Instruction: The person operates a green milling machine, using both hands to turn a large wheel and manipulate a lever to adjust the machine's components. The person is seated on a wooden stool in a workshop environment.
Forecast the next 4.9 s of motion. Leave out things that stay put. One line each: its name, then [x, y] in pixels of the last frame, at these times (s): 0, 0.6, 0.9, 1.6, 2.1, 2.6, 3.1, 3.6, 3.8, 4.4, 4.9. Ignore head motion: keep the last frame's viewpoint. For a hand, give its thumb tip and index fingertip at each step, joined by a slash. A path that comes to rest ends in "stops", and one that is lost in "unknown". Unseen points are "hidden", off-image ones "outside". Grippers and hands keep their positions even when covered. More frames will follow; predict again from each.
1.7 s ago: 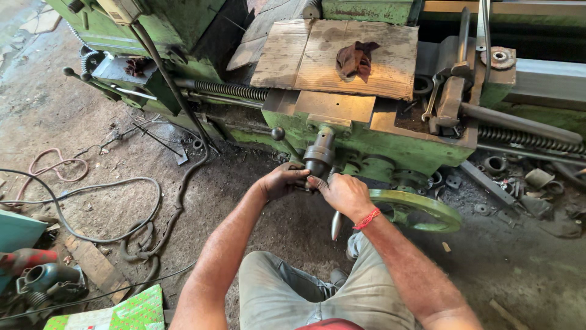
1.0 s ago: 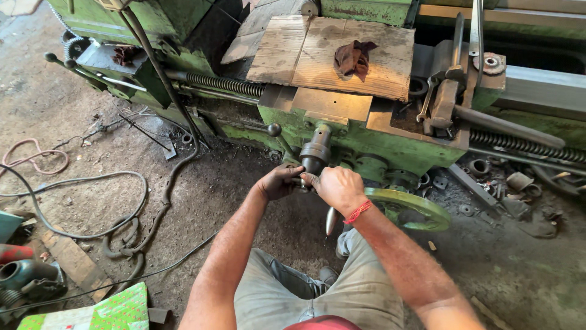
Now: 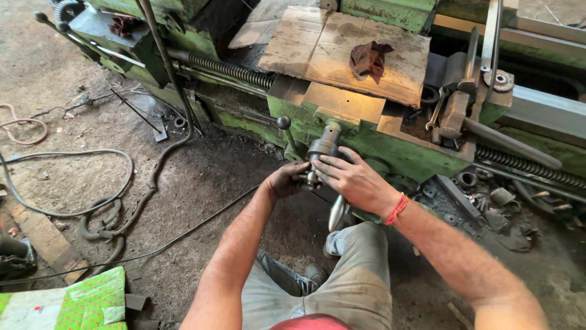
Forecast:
silver ball crank handle: [319, 182] [317, 181] [319, 175] [319, 180] [307, 176] [304, 171] [307, 169] [315, 178] stops
large green handwheel: [389, 211] [389, 211] [389, 211] [389, 211] [389, 211] [393, 209] [394, 210] [394, 211] [397, 212] [397, 218] [402, 216]
left hand: [305, 163]/[316, 171] [305, 164]/[317, 167] [315, 177]/[307, 172] [329, 194]/[316, 182] [312, 183]/[310, 179] [306, 180]/[310, 179] [308, 178]/[313, 169] [307, 174]/[304, 177] [307, 176]/[302, 178] stops
right hand: [333, 182]/[319, 173] [331, 178]/[319, 174] [330, 179]/[317, 169] [318, 176]/[310, 160] [306, 174]/[298, 155] [353, 196]/[368, 190] [352, 196]/[366, 193] [353, 198]/[366, 195] [353, 199]/[366, 197] [345, 203]/[352, 203] [346, 194]/[348, 196]

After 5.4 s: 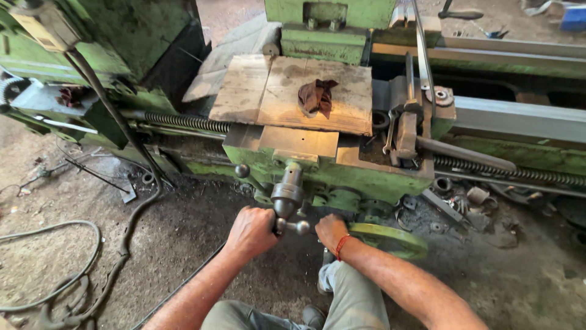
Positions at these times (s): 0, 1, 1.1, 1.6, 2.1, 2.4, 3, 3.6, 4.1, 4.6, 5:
left hand: [280, 225]/[268, 227] [282, 233]/[273, 230] [282, 233]/[273, 230] [287, 233]/[279, 230] [293, 229]/[283, 226] [295, 228]/[282, 223] [293, 224]/[282, 221] [292, 221]/[290, 221] [289, 218]/[292, 234] [285, 217]/[290, 236] [278, 216]/[290, 235]

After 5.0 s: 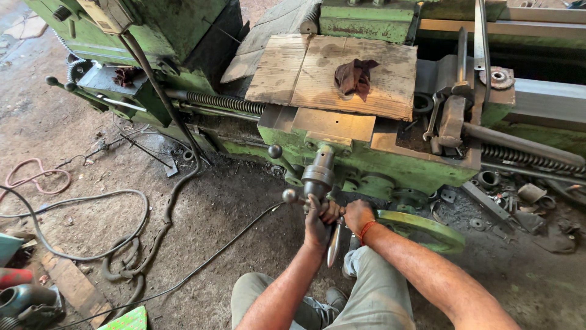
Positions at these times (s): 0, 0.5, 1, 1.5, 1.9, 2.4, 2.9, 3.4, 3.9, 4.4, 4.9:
left hand: [308, 195]/[319, 215] [330, 211]/[339, 217] [331, 257]/[346, 219] [333, 230]/[347, 221] [335, 224]/[346, 209] [334, 215]/[339, 204] [333, 209]/[330, 199] [352, 217]/[322, 215] [325, 213]/[313, 213] [308, 208]/[307, 210] [296, 209]/[303, 208]

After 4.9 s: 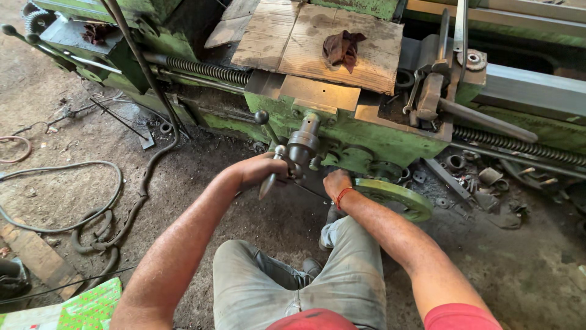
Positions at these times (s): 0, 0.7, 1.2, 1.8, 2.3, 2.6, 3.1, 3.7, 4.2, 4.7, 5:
left hand: [283, 171]/[289, 173] [283, 170]/[279, 159] [287, 166]/[284, 165] [282, 166]/[283, 165] [286, 173]/[284, 167] [286, 174]/[284, 168] [286, 174]/[285, 170] [286, 174]/[285, 170] [287, 175]/[282, 175] [294, 173]/[286, 172] [293, 173]/[287, 173]

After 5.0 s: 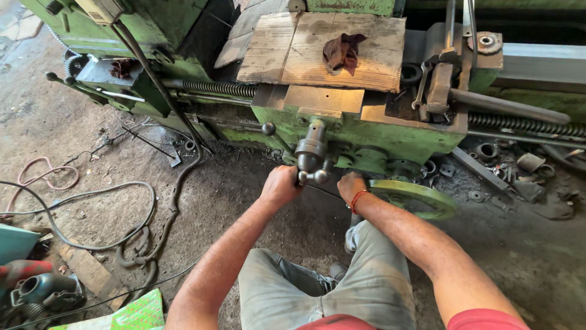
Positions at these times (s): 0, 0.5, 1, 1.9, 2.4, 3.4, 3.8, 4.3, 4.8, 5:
left hand: [303, 179]/[297, 180] [306, 181]/[300, 179] [309, 183]/[302, 183] [310, 180]/[303, 179] [314, 176]/[305, 173] [320, 169]/[317, 183] [319, 166]/[318, 182] [344, 187]/[347, 194] [345, 196]/[340, 193] [337, 193]/[325, 195]

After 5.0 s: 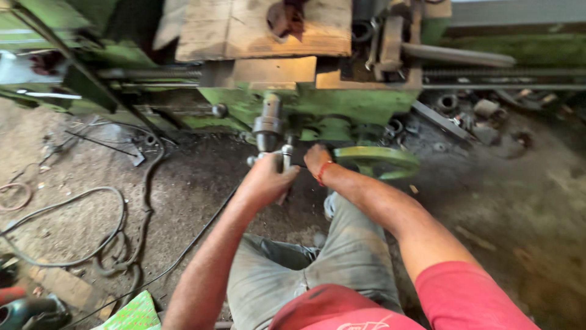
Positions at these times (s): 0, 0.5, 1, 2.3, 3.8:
silver ball crank handle: [270, 159] [276, 160] [256, 157] [247, 156] [243, 156]
left hand: [298, 169]/[287, 172] [289, 168]/[265, 167] [266, 160]/[257, 161] [247, 159]/[256, 160] [232, 163]/[249, 153]

